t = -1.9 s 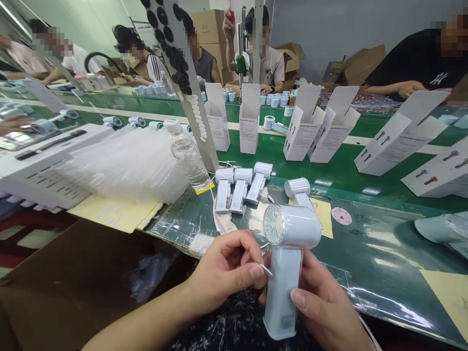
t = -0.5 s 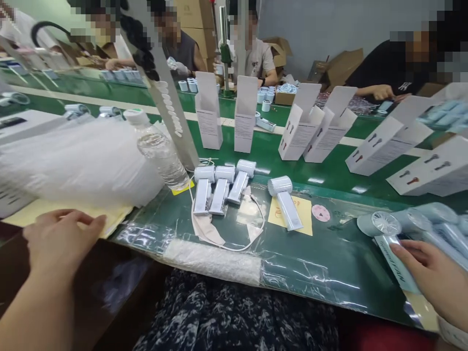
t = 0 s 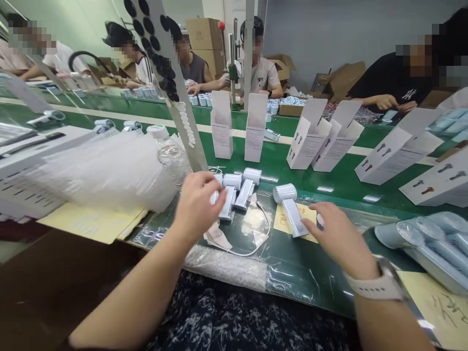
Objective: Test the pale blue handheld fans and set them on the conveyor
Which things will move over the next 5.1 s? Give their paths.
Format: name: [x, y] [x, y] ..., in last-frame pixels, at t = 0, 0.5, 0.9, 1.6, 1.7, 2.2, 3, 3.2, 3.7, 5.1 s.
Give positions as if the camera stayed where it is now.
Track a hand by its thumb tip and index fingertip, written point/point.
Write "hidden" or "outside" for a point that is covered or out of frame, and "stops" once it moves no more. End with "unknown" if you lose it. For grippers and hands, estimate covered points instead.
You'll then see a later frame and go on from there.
pale blue handheld fan: [247, 187] [256, 186] [263, 197] [256, 204] [256, 204] [224, 218] [185, 244] [185, 251] [178, 242] [168, 217]
clear plastic water bottle: [173, 159] [173, 159] [173, 159] [173, 159] [173, 159] [173, 159] [201, 163] [238, 246] [253, 285] hidden
left hand: [222, 188]/[219, 194] [254, 203]/[251, 189] [256, 213]/[255, 190] [254, 222]/[252, 202] [253, 221]/[250, 201] [227, 241]/[226, 217] [182, 254]/[194, 247] [178, 251]/[191, 247] [172, 239]/[184, 239] [174, 217]/[157, 194]
right hand: [307, 215]/[309, 211] [286, 215]/[291, 210] [285, 213]/[285, 195] [277, 223]/[263, 211] [278, 224]/[266, 220] [280, 219]/[272, 202] [190, 169]/[205, 155] [235, 228]/[234, 217] [242, 258]/[238, 284] [221, 232]/[222, 235]

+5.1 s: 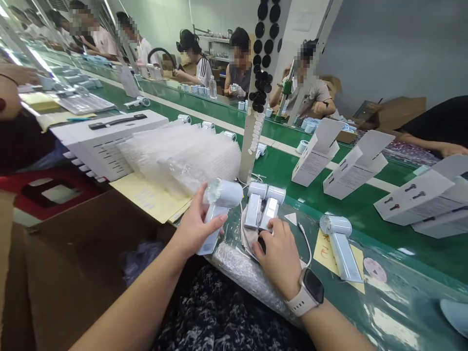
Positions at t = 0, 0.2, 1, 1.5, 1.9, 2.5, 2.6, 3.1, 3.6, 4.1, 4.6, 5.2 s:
pale blue handheld fan: [218, 211] [214, 201] [205, 247] [222, 235] [221, 226] [253, 252] [254, 252] [252, 249] [251, 248] [276, 234] [241, 237] [276, 192]
pale blue handheld fan: [341, 244] [341, 244] [341, 244] [341, 244] [341, 244] [341, 244] [341, 244] [341, 244] [341, 244] [317, 229] [276, 240] [310, 189]
clear plastic water bottle: hidden [170, 208] [169, 211] [229, 165] stops
white charging cable: [309, 260] [309, 260] [309, 260] [309, 260] [309, 260] [309, 260] [309, 260] [309, 260] [309, 260] [309, 260] [281, 271] [284, 288]
pale pink cloth: [249, 240] [249, 240] [249, 240] [249, 240] [249, 240] [278, 258] [277, 256] [279, 254] [296, 251] stops
left hand: [229, 214]/[210, 186] [227, 204]/[220, 191] [225, 233]/[228, 222] [227, 245]/[229, 236] [229, 228]/[227, 221] [261, 249]/[257, 241] [263, 252]/[259, 240] [259, 250]/[258, 236] [261, 248]/[256, 240] [283, 234]/[282, 228] [230, 223]/[261, 231] [263, 182]/[283, 199]
right hand: [257, 240]/[258, 243] [260, 241]/[256, 247] [187, 217]/[185, 202] [228, 173]/[233, 167] [256, 209]/[255, 202] [277, 239]/[276, 241] [273, 238]/[274, 234] [270, 240]/[272, 226] [296, 235]/[292, 221] [304, 230]/[317, 210] [297, 227]/[298, 228] [291, 236]/[281, 244]

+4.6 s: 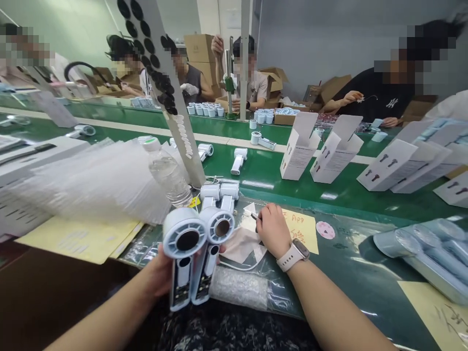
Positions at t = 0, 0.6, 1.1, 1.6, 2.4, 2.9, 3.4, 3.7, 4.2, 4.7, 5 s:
pale blue handheld fan: [183, 253] [206, 196] [212, 202] [203, 207] [219, 215] [219, 217] [228, 220] [224, 220] [220, 220] [224, 222] [245, 217]
pale blue handheld fan: [212, 246] [224, 186] [226, 189] [221, 191] [284, 208] [276, 208] [270, 212] [270, 214] [269, 217] [270, 215] [276, 203]
white charging cable: [249, 268] [239, 289] [226, 307] [229, 301] [248, 271] stops
left hand: [164, 244]/[209, 239] [182, 192]/[220, 200] [190, 200]/[227, 207] [179, 208]/[221, 213] [218, 213]/[240, 206] [236, 239]/[236, 214] [241, 243]/[242, 226] [236, 235]/[237, 217] [230, 235]/[229, 227] [234, 234]/[232, 223] [247, 237]/[240, 222]
right hand: [260, 219]/[260, 220] [242, 233]/[240, 243] [237, 234]/[237, 255] [243, 232]/[244, 252] [273, 226]/[267, 204] [269, 223]/[263, 218] [264, 229]/[257, 220] [264, 228]/[257, 221] [262, 225]/[258, 220] [266, 226]/[263, 215] [270, 219]/[277, 214]

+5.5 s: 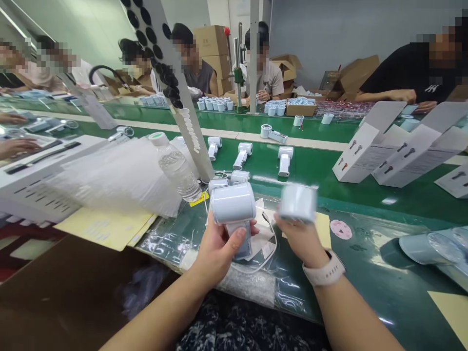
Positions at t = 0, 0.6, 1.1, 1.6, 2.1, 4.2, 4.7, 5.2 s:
pale blue handheld fan: [235, 217] [240, 231] [235, 224] [240, 226] [248, 222] [141, 225] [216, 280] [241, 254]
pale blue handheld fan: [297, 208] [276, 227] [288, 226] [285, 227] [285, 222] hidden outside hidden
left hand: [247, 229]/[240, 215] [236, 234]/[248, 214] [243, 231]/[253, 223] [235, 225]/[247, 219] [244, 232]/[247, 210] [174, 256]/[188, 223] [244, 270]/[240, 256] [229, 296]/[262, 212]
right hand: [276, 214]/[282, 210] [286, 222]/[260, 222] [292, 211]/[270, 219] [295, 215]/[278, 218] [290, 207]/[279, 195] unknown

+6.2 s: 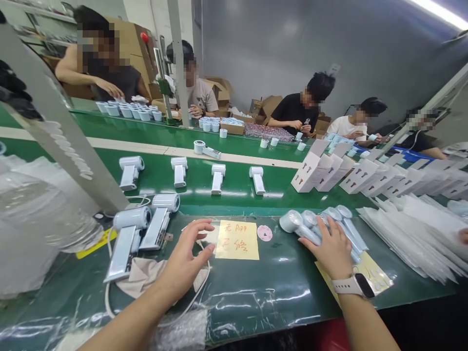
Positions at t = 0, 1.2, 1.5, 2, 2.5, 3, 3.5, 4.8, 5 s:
pale blue handheld fan: [257, 179] [192, 220] [170, 222] [140, 223] [137, 230] [130, 230] [130, 239] [176, 225] [176, 225]
pale blue handheld fan: [218, 177] [210, 203] [196, 216] [181, 208] [183, 214] [178, 213] [179, 214] [228, 222] [224, 224]
white charging cable: [192, 302] [192, 302] [192, 302] outside outside outside outside [177, 317] [177, 317]
left hand: [211, 241]/[214, 234] [181, 215]/[198, 213] [161, 217]/[181, 216] [105, 222]/[160, 217] [95, 229]/[161, 229] [91, 226]/[155, 230] [82, 247]/[160, 238] [190, 246]/[192, 220] [189, 247]/[192, 221]
right hand: [303, 235]/[317, 219] [202, 235]/[205, 224] [207, 227]/[204, 239] [179, 273]/[178, 278] [172, 276]/[183, 290] [181, 267]/[184, 285] [191, 254]/[194, 278] [212, 240]/[215, 222] [209, 240]/[212, 221]

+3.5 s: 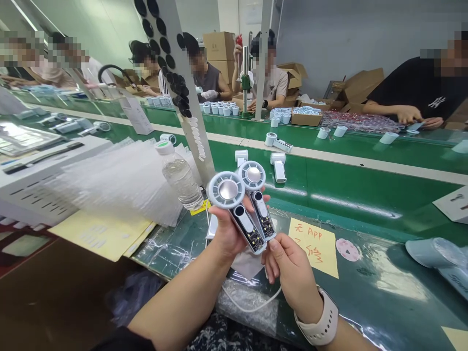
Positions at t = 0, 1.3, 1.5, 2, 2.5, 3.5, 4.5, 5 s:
pale blue handheld fan: [235, 209] [273, 204] [273, 205] [276, 206] [277, 211] [268, 207] [277, 207] [283, 209]
pale blue handheld fan: [257, 196] [301, 215] [296, 215] [302, 214] [302, 221] [306, 216] [304, 227] [314, 231]
white charging cable: [249, 311] [257, 284] stops
left hand: [212, 205]/[250, 214] [274, 230]/[273, 205] [274, 230]/[273, 206] [275, 229]/[275, 206] [277, 223]/[273, 213] [275, 213]/[266, 202] [262, 209]/[274, 215] [267, 206]/[276, 212]
right hand: [269, 236]/[268, 258] [293, 230]/[293, 213] [290, 230]/[289, 212] [294, 230]/[294, 215] [296, 228]/[292, 220] [308, 216]/[302, 218] [315, 217]/[298, 216] [324, 218]/[306, 225]

